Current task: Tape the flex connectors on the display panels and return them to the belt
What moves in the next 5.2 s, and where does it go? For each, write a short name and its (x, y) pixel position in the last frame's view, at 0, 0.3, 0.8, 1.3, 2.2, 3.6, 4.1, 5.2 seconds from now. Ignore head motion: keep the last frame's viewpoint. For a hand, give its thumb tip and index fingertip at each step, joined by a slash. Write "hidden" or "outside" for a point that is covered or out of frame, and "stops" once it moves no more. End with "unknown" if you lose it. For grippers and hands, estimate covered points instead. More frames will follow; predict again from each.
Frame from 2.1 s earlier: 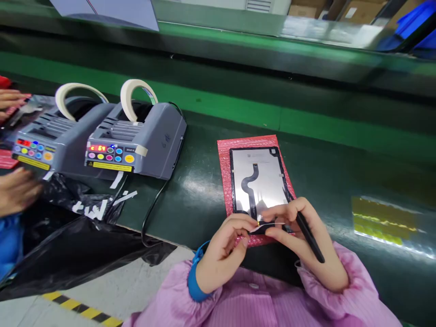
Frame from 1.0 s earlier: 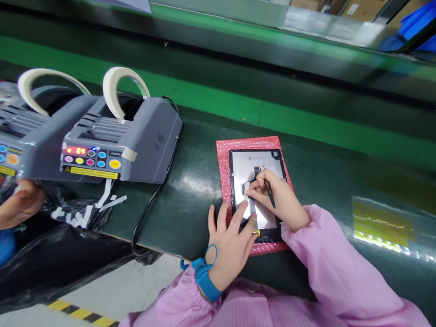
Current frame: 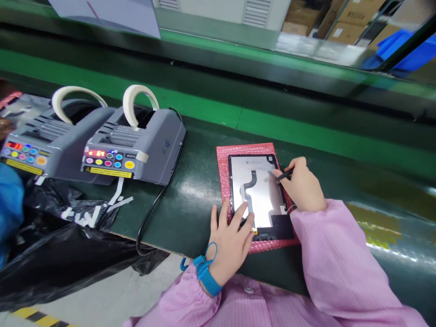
display panel on pink bubble wrap: (259, 196) (257, 194) (273, 127) (293, 89) stops
black tweezers: (285, 174) (290, 181) (304, 131) (289, 136) (260, 195) outside outside (342, 174)
white tape strip: (118, 190) (118, 190) (118, 190) (118, 190) (226, 190) (250, 188) (261, 190) (279, 164)
small amber tape piece: hidden hidden hidden hidden hidden (396, 227) (427, 225) (321, 167)
left hand: (253, 232)/(255, 216) (246, 229)/(252, 215) (239, 226)/(243, 208) (233, 225)/(239, 210) (227, 205)/(220, 200) (250, 200)/(240, 195) (260, 200)/(251, 198) (272, 171)/(271, 170)
right hand: (274, 170)/(289, 169) (272, 180)/(287, 177) (288, 121)/(302, 129) (282, 132)/(289, 133) (255, 188)/(256, 185) (424, 227)/(419, 240) outside (348, 163)/(334, 175)

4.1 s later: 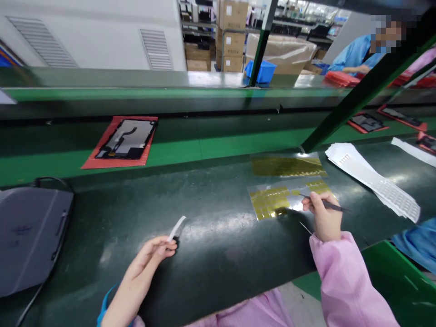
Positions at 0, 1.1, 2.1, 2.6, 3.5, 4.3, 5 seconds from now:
black tweezers: (323, 203) (237, 179) (236, 180) (241, 180) (235, 179) (233, 183) (215, 206)
white tape strip: (177, 227) (190, 194) (190, 194) (190, 194) (176, 189) (179, 190) (195, 196)
small amber tape piece: (295, 193) (224, 179) (224, 180) (225, 178) (224, 179) (217, 187) (192, 214)
left hand: (165, 245)/(170, 241) (177, 205)/(182, 203) (177, 206)/(182, 204) (177, 207)/(182, 204) (164, 203)/(170, 199) (167, 202)/(173, 199) (182, 210)/(189, 206)
right hand: (311, 192)/(314, 202) (234, 171)/(235, 181) (234, 172)/(236, 181) (238, 172)/(236, 179) (235, 172)/(232, 176) (232, 176)/(231, 184) (208, 201)/(210, 209)

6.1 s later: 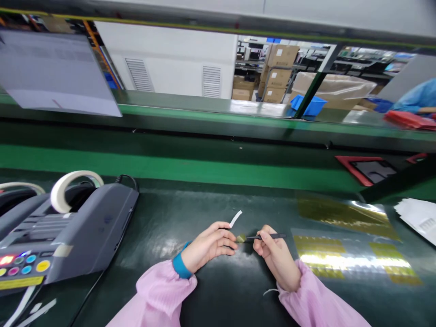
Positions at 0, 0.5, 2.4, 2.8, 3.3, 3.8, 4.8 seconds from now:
display panel on pink bubble wrap: (372, 170) (372, 170) (372, 170) (372, 170) (372, 170) (328, 162) (235, 183)
black tweezers: (266, 236) (272, 220) (276, 224) (273, 221) (314, 203) (293, 208) (246, 217)
white tape strip: (236, 219) (231, 210) (228, 222) (229, 216) (229, 212) (231, 208) (180, 180)
small amber tape piece: (241, 238) (256, 216) hidden (258, 212) (308, 182) hidden hidden
left hand: (228, 231)/(230, 228) (225, 225)/(225, 219) (223, 239)/(223, 229) (223, 230)/(223, 224) (225, 226)/(224, 221) (224, 220)/(227, 218) (220, 185)/(189, 181)
right hand: (261, 230)/(261, 240) (274, 214)/(267, 218) (279, 219)/(273, 223) (278, 214)/(274, 222) (297, 197)/(290, 196) (324, 178)/(314, 176) (238, 207)/(237, 210)

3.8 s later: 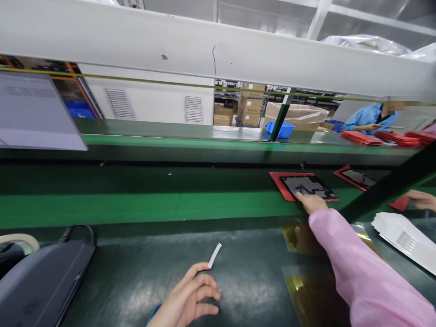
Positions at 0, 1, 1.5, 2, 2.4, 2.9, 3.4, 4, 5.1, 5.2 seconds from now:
display panel on pink bubble wrap: (308, 187) (216, 226) (216, 278) (210, 273) (205, 269) stops
black tweezers: (282, 250) (230, 273) (277, 282) (262, 305) (257, 314) (255, 321) (252, 323) (253, 325) stops
white tape strip: (215, 255) (154, 225) (150, 227) (167, 260) (187, 299) (204, 304) (206, 299) (207, 299) outside outside
small amber tape piece: hidden hidden hidden (227, 313) outside (216, 325) stops
left hand: (206, 275)/(210, 269) (202, 227)/(166, 224) (190, 255)/(162, 225) unknown
right hand: (307, 202)/(298, 201) (220, 261)/(220, 263) (293, 270)/(264, 269) (252, 308)/(256, 309) (242, 311)/(252, 325) (241, 322)/outside outside outside outside outside

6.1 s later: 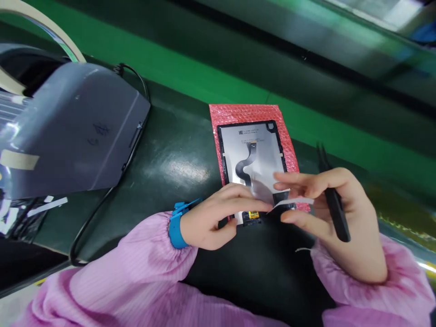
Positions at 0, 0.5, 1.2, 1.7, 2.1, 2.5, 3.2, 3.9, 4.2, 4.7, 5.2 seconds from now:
display panel on pink bubble wrap: (253, 168) (253, 168) (253, 168) (253, 168) (253, 168) (253, 168) (292, 103) (342, 74) stops
black tweezers: (332, 195) (278, 158) (259, 158) (257, 157) (261, 144) (301, 144) (339, 110) (285, 202) (402, 291) outside outside
white tape strip: (292, 202) (245, 176) (235, 172) (236, 172) hidden hidden hidden hidden hidden hidden hidden
small amber tape piece: (253, 215) (253, 215) (253, 215) (253, 215) (253, 215) (253, 215) (278, 137) (314, 101) stops
left hand: (236, 218)/(276, 215) (235, 205)/(256, 204) (237, 202)/(252, 199) (233, 204)/(251, 199) (236, 204)/(252, 200) (227, 207)/(252, 202) (221, 204)/(249, 190) (220, 187)/(240, 182) (247, 207)/(267, 208) (311, 258)/(345, 261) (316, 265)/(347, 263)
right hand: (279, 215)/(307, 204) (247, 172)/(281, 167) (231, 168)/(256, 165) (232, 168)/(256, 165) (241, 148)/(263, 142) (275, 147)/(296, 147) (317, 98)/(336, 109) (270, 199)/(273, 204) (419, 301)/(378, 257) (427, 263)/(409, 266) outside/(420, 276)

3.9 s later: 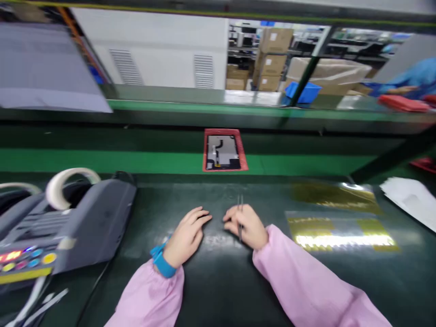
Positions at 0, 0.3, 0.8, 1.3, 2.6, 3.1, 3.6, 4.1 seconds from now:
black tweezers: (240, 219) (334, 249) (373, 239) (373, 240) (264, 236) (273, 231) (272, 225) (265, 213)
small amber tape piece: hidden hidden (337, 226) (334, 223) (237, 241) (245, 236) (244, 228) (243, 214)
white tape strip: (34, 294) (34, 294) (34, 294) (34, 294) (34, 294) (34, 294) (124, 278) (226, 190)
left hand: (199, 228)/(213, 219) (224, 237)/(239, 231) (290, 263)/(310, 251) (296, 267)/(313, 252) (84, 323)/(107, 298) (33, 321)/(67, 307) (118, 287)/(129, 280) (229, 210)/(227, 199)
right hand: (228, 220)/(235, 224) (341, 250)/(314, 233) (351, 224)/(354, 234) (353, 225)/(358, 237) (250, 235)/(255, 241) (256, 230)/(265, 238) (259, 219)/(263, 229) (258, 205)/(260, 215)

